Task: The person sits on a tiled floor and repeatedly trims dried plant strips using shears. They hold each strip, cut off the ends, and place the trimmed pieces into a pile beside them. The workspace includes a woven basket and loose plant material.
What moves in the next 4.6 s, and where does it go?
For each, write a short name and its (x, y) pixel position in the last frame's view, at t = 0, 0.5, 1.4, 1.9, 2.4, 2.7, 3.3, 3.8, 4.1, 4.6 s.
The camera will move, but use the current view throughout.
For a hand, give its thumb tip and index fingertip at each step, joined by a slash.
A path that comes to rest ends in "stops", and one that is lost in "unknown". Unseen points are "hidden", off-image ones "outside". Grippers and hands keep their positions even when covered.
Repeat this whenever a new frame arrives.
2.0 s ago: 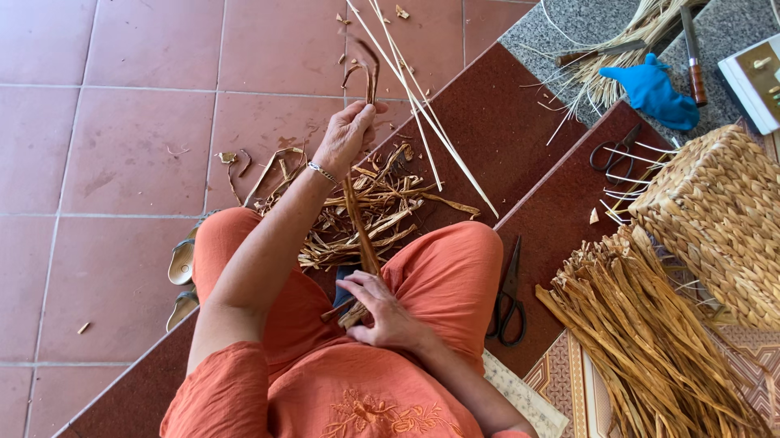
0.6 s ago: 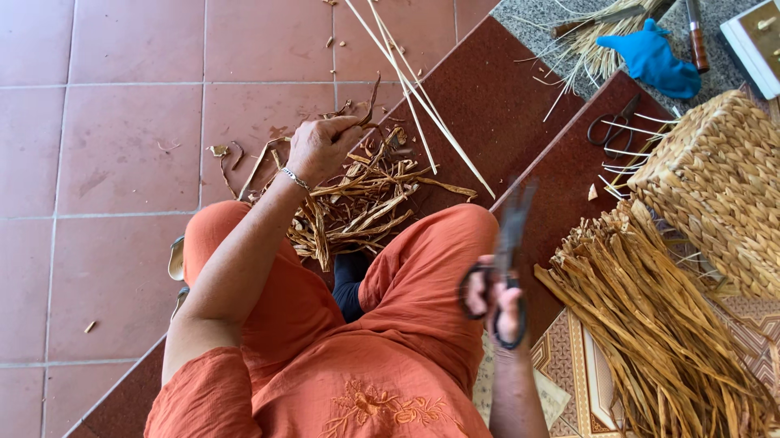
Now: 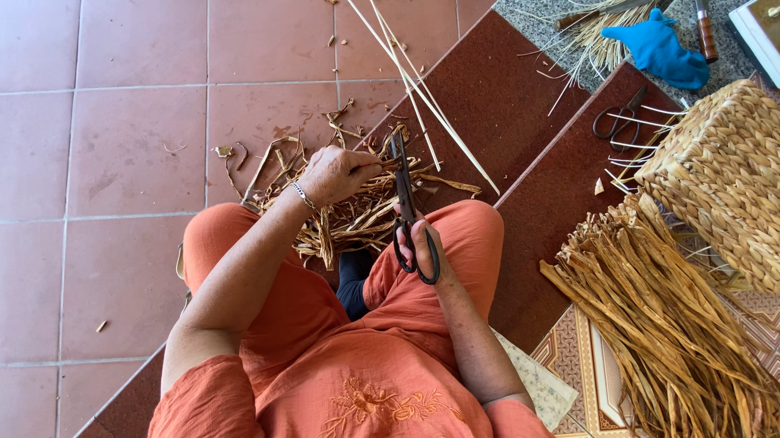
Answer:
large black shears: (408, 213) (421, 207) (468, 174) (418, 256) (379, 256) (384, 249) (411, 180) (423, 183) (417, 186) (420, 190)
bunch of dried brown strips: (324, 213) (323, 213) (388, 204) (339, 169) (316, 147) (309, 147) (356, 182) (358, 185) (362, 190) (365, 196)
left hand: (379, 170)/(378, 164) (377, 165)/(376, 160) (369, 173)/(396, 205) (306, 78)/(316, 85) (274, 27)/(283, 29) (295, 37)/(301, 35) (380, 147)/(378, 146) (393, 164)/(387, 143) (392, 162)/(393, 154) (399, 174)/(396, 165)
right hand: (423, 221)/(396, 204) (422, 213)/(404, 210) (433, 189)/(444, 167) (400, 285)/(403, 261) (373, 283)/(372, 257) (376, 259)/(375, 240) (424, 202)/(401, 169) (426, 199)/(407, 179) (428, 208)/(409, 176) (424, 207)/(407, 183)

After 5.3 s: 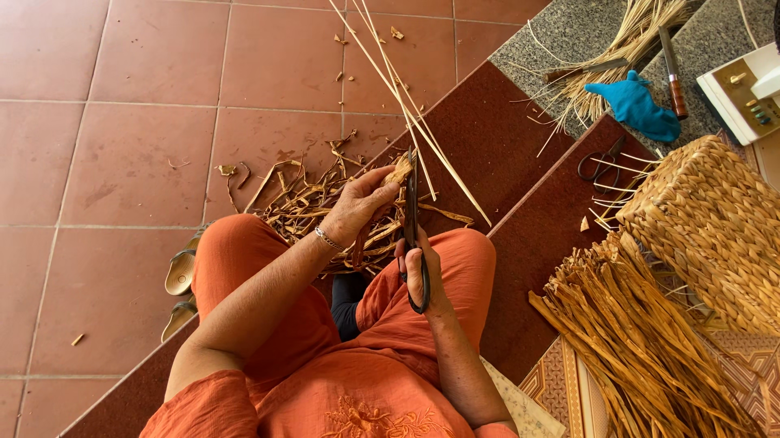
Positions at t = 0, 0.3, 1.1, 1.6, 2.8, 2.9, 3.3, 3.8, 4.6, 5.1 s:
large black shears: (412, 231) (415, 228) (515, 281) (477, 318) (498, 307) stops
bunch of dried brown strips: (368, 221) (372, 226) (376, 198) (370, 201) outside outside hidden hidden hidden hidden
left hand: (393, 184)/(401, 172) (400, 194)/(399, 185) (388, 198)/(383, 190) (377, 206)/(376, 193) (366, 229)/(366, 223) (364, 231)/(364, 225) (367, 234)/(366, 227) (368, 237)/(369, 234) (383, 231)/(383, 221) (374, 255)/(381, 247)
right hand: (417, 250)/(403, 220) (416, 246)/(405, 219) (494, 287)/(523, 278) (469, 334)/(488, 322) unknown

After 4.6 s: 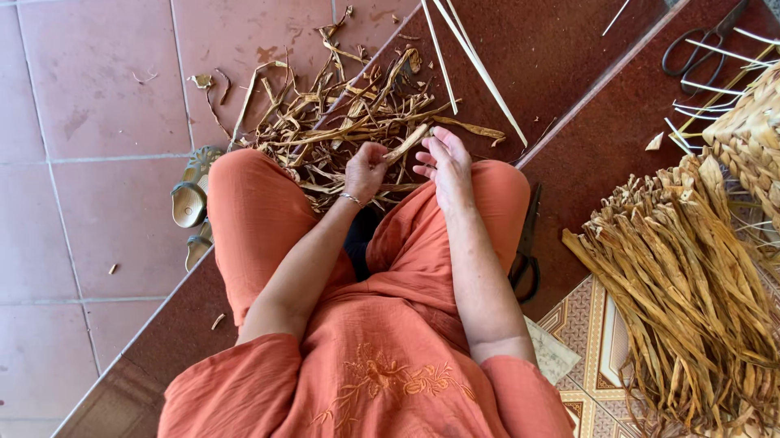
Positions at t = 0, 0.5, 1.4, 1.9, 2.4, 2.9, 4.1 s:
bunch of dried brown strips: (396, 152) (382, 155) (382, 164) (415, 146) (498, 144) (408, 153) (394, 174)
left hand: (391, 160)/(391, 148) (381, 190)/(389, 180) (380, 165)/(380, 162) (366, 169)/(360, 167) (317, 194)/(321, 177) (343, 154)/(348, 132) (350, 206)/(356, 204)
right hand: (430, 137)/(431, 126) (425, 123)/(419, 115) (397, 146)/(389, 132) (522, 118)/(508, 121) (699, 121)/(682, 104) (484, 116)/(471, 112) (426, 119)/(422, 104)

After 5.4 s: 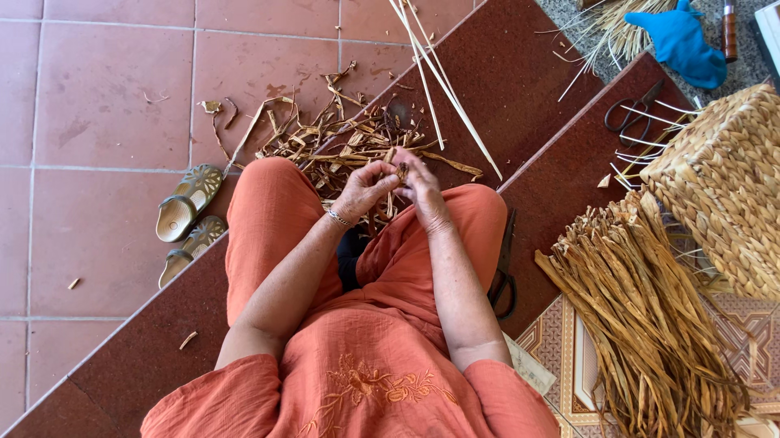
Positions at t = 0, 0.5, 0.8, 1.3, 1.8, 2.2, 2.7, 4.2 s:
large black shears: (505, 268) (506, 262) (506, 263) (509, 264) (457, 233) (390, 214) (384, 215) (439, 187)
bunch of dried brown strips: (392, 183) (372, 178) (370, 175) (366, 179) (353, 170) (337, 164) (340, 166) (391, 195)
left hand: (397, 178)/(397, 175) (392, 176)/(373, 131) (383, 169)/(382, 159) (381, 166)/(380, 168) (373, 166)/(367, 154) (354, 159)/(353, 152) (355, 165)/(356, 158) (393, 195)/(400, 187)
right hand: (416, 161)/(400, 143) (498, 270)/(510, 261) (488, 282)/(509, 271) (494, 292)/(517, 283) (466, 246)/(437, 234) (390, 223)/(379, 213) (391, 226)/(379, 202) (404, 203)/(425, 182)

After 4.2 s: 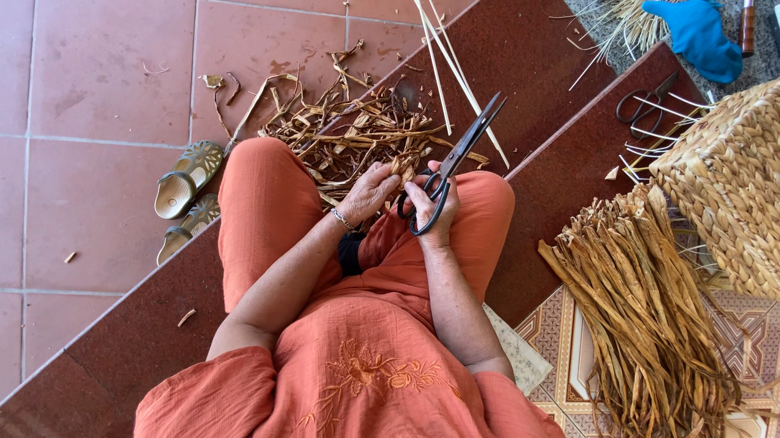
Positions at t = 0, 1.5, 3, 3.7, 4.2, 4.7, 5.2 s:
large black shears: (446, 170) (373, 188) (384, 193) (551, 207) (554, 259) (562, 287) (562, 287)
bunch of dried brown strips: (396, 176) (356, 155) (347, 154) (356, 159) (354, 160) (353, 164) (368, 167)
left hand: (398, 178)/(405, 170) (372, 147)/(373, 144) (368, 152)/(355, 136) (373, 155)/(376, 142) (376, 160)/(381, 147) (376, 161)/(377, 156) (388, 156)/(389, 153)
right hand: (409, 186)/(431, 164) (390, 197)/(389, 174) (392, 198)/(388, 177) (532, 202)/(530, 196) (502, 259)/(533, 244) (505, 236)/(525, 233) (384, 179)/(383, 171)

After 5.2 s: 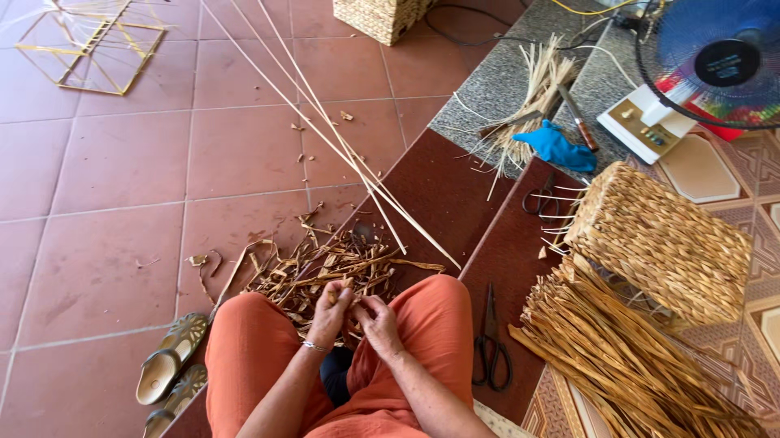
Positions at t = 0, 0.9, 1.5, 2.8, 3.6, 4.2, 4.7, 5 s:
bunch of dried brown strips: (338, 298) (356, 303) (357, 302) (359, 284) (404, 253) (440, 226) (491, 192) (458, 183)
left hand: (351, 284)/(352, 282) (368, 287)/(368, 284) (370, 301)/(351, 261) (360, 279)/(361, 278) (392, 270)/(390, 283) (371, 291)/(364, 299) (331, 293)/(329, 284) (326, 277)/(319, 259)
right hand: (354, 305)/(353, 299) (367, 289)/(364, 284) (358, 299)/(354, 292) (371, 282)/(357, 281) (443, 198)/(433, 203) (549, 122)/(543, 126) (717, 42)/(690, 49) (607, 58)/(568, 73)

